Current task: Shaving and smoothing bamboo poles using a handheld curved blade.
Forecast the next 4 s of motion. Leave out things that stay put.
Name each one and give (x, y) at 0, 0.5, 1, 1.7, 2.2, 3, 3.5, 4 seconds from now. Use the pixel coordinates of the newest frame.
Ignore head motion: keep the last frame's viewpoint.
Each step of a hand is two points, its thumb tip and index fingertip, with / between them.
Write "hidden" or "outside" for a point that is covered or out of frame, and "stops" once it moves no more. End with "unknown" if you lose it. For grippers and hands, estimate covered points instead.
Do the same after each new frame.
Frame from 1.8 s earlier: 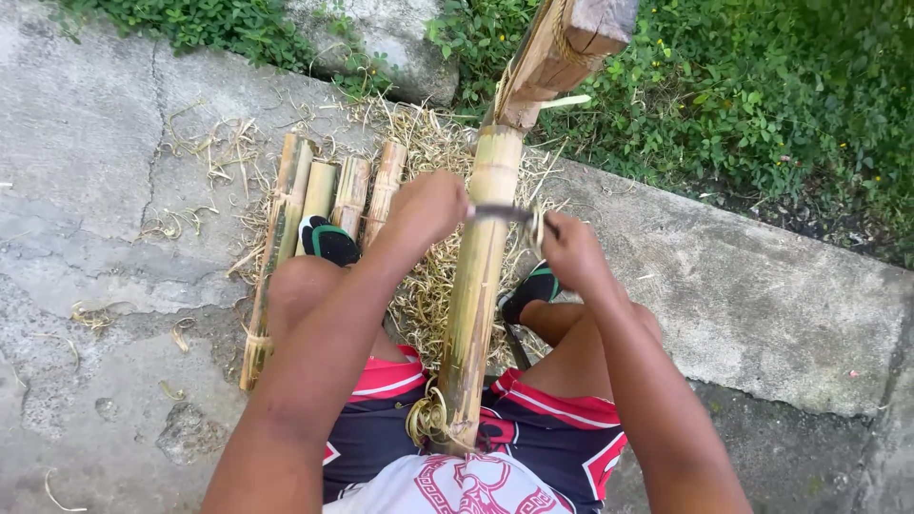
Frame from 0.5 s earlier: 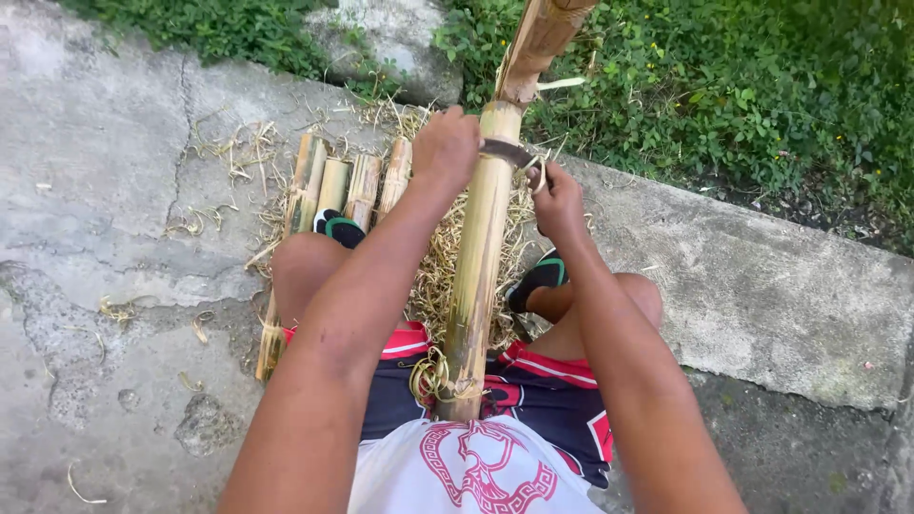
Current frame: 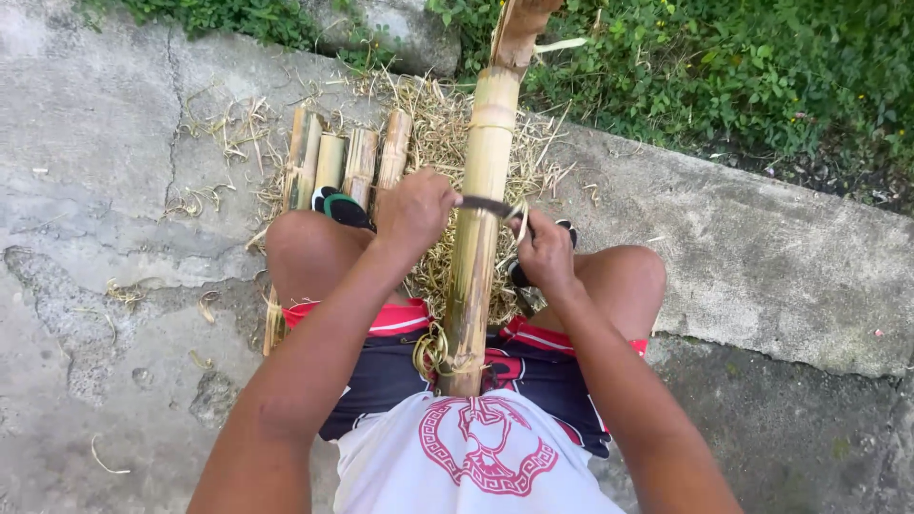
curved blade with dark handle: (494, 207) (486, 261) (497, 148) (481, 327) (501, 149) (495, 224) (482, 299) (504, 178)
left hand: (459, 193)/(440, 205) (448, 259)/(441, 266) (461, 139)/(447, 144) (439, 321)/(432, 327) (471, 133)/(459, 129) (462, 214)/(447, 218) (439, 301)/(436, 307) (461, 160)/(460, 158)
right hand: (515, 218)/(525, 228) (514, 272)/(514, 275) (521, 161)/(534, 175) (508, 332)/(507, 336) (519, 167)/(525, 184) (515, 238)/(522, 247) (506, 308)/(513, 314) (518, 194)/(522, 213)

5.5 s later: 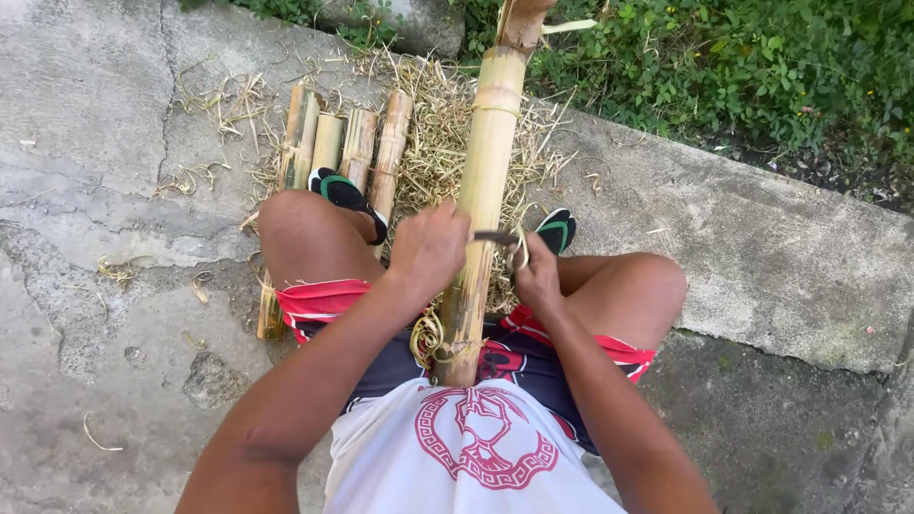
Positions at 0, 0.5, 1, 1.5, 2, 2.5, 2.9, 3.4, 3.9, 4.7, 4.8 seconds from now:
curved blade with dark handle: (497, 237) (508, 228) (603, 174) (499, 111) (491, 101) (500, 112) (502, 78) (505, 77) (511, 75) (506, 102) (510, 100)
left hand: (465, 231)/(455, 237) (447, 203)/(441, 197) (419, 116)/(427, 118) (457, 68)/(464, 106) (446, 66)/(460, 91) (454, 68)/(461, 96) (458, 33)/(471, 64) (461, 30)/(470, 66) (473, 19)/(476, 56) (460, 71)/(468, 105) (461, 64)/(470, 94)
right hand: (515, 246)/(513, 253) (532, 264)/(529, 267) (582, 239)/(569, 239) (545, 123)/(539, 100) (545, 111)/(537, 90) (545, 126)/(538, 112) (550, 101)/(544, 89) (545, 88)/(541, 78) (543, 93)/(541, 81) (552, 104)/(551, 92) (553, 98)/(552, 86)

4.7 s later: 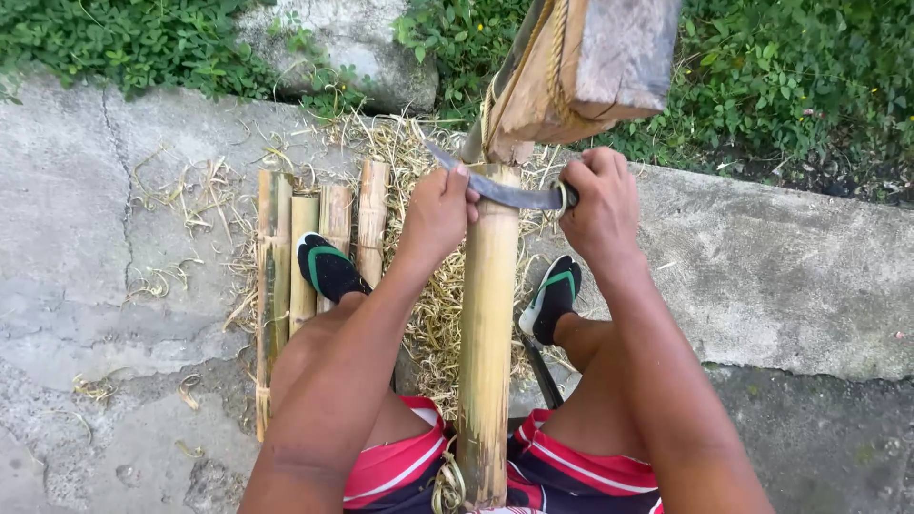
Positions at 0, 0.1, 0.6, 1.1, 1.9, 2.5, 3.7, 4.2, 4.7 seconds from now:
curved blade with dark handle: (517, 198) (521, 195) (512, 171) (525, 167) (519, 199) (520, 181) (520, 194) (519, 202) (518, 179)
left hand: (461, 172)/(473, 203) (461, 161)/(474, 190) (457, 136)/(473, 166) (477, 140)/(475, 169) (513, 235)/(478, 188) (481, 156)/(488, 179) (522, 237)/(492, 209) (519, 225)/(493, 199) (472, 146)/(481, 175)
right hand: (568, 193)/(567, 183) (569, 187)/(568, 178) (564, 177)/(562, 165) (567, 175)/(564, 163) (563, 214)/(564, 194) (555, 181)/(555, 166) (563, 210)/(564, 191) (563, 213)/(563, 195) (562, 192)/(558, 175)

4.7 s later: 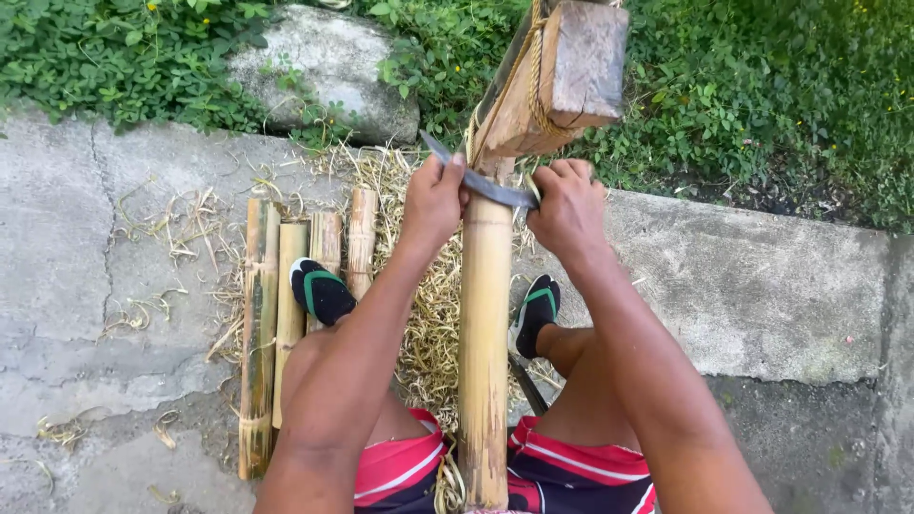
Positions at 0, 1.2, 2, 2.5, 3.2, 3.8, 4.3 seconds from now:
curved blade with dark handle: (500, 194) (499, 187) (562, 216) (588, 219) (524, 207) (513, 210) (508, 196)
thick pale bamboo pole: (484, 340) (484, 340) (502, 353) (504, 340) (491, 332) stops
left hand: (457, 165)/(466, 191) (481, 190)/(462, 199) (543, 267)/(488, 215) (546, 261)/(493, 208) (502, 239)/(502, 210) (457, 171)/(468, 191) (448, 157)/(462, 177)
right hand: (539, 206)/(535, 190) (540, 197)/(538, 183) (568, 238)/(570, 241) (586, 248)/(584, 251) (573, 218)/(570, 202) (563, 206)/(565, 194) (555, 186)/(557, 176)

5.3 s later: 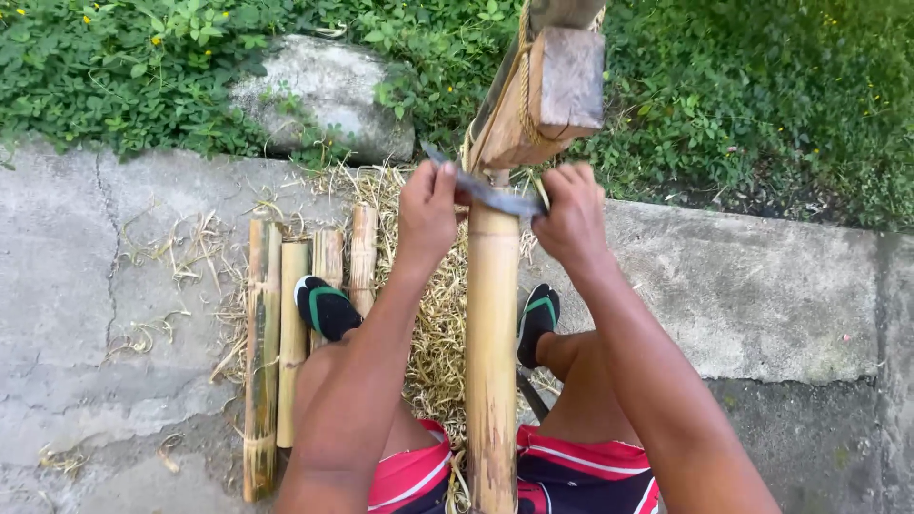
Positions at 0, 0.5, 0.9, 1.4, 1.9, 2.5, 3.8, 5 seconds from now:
curved blade with dark handle: (504, 203) (511, 205) (517, 204) (521, 191) (513, 200) (513, 201) (508, 215) (581, 230)
thick pale bamboo pole: (491, 351) (491, 351) (491, 351) (491, 351) (491, 351) (491, 351) (491, 351) (508, 361)
left hand: (451, 161)/(464, 184) (457, 165)/(470, 185) (463, 161)/(474, 182) (472, 153)/(475, 179) (474, 155)/(472, 181) (466, 164)/(475, 185) (461, 175)/(474, 195) (533, 268)/(499, 218)
right hand: (548, 201)/(545, 189) (547, 202)/(549, 195) (553, 204)/(554, 195) (541, 196)/(548, 190) (543, 201)/(546, 194) (542, 201)/(548, 196) (550, 213)/(550, 201) (597, 257)/(602, 255)

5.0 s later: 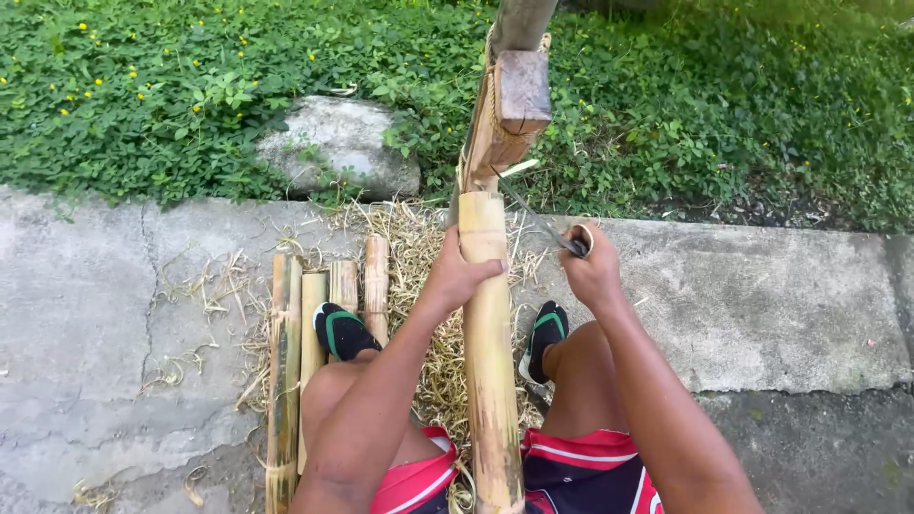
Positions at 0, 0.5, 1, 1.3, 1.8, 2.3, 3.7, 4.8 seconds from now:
curved blade with dark handle: (546, 228) (508, 239) (484, 195) (483, 220) (479, 204) (479, 211) (525, 244) (478, 187)
left hand: (502, 265)/(469, 226) (482, 237)/(450, 221) (433, 166)/(442, 177) (437, 190)/(440, 203) (430, 180)/(437, 194) (427, 182)/(436, 196) (495, 269)/(451, 222) (423, 163)/(438, 184)
right hand: (564, 252)/(569, 249) (551, 241)/(550, 230) (519, 194)/(517, 186) (521, 224)/(517, 211) (516, 203)/(513, 195) (517, 209)/(514, 203) (563, 254)/(567, 253) (520, 185)/(518, 176)

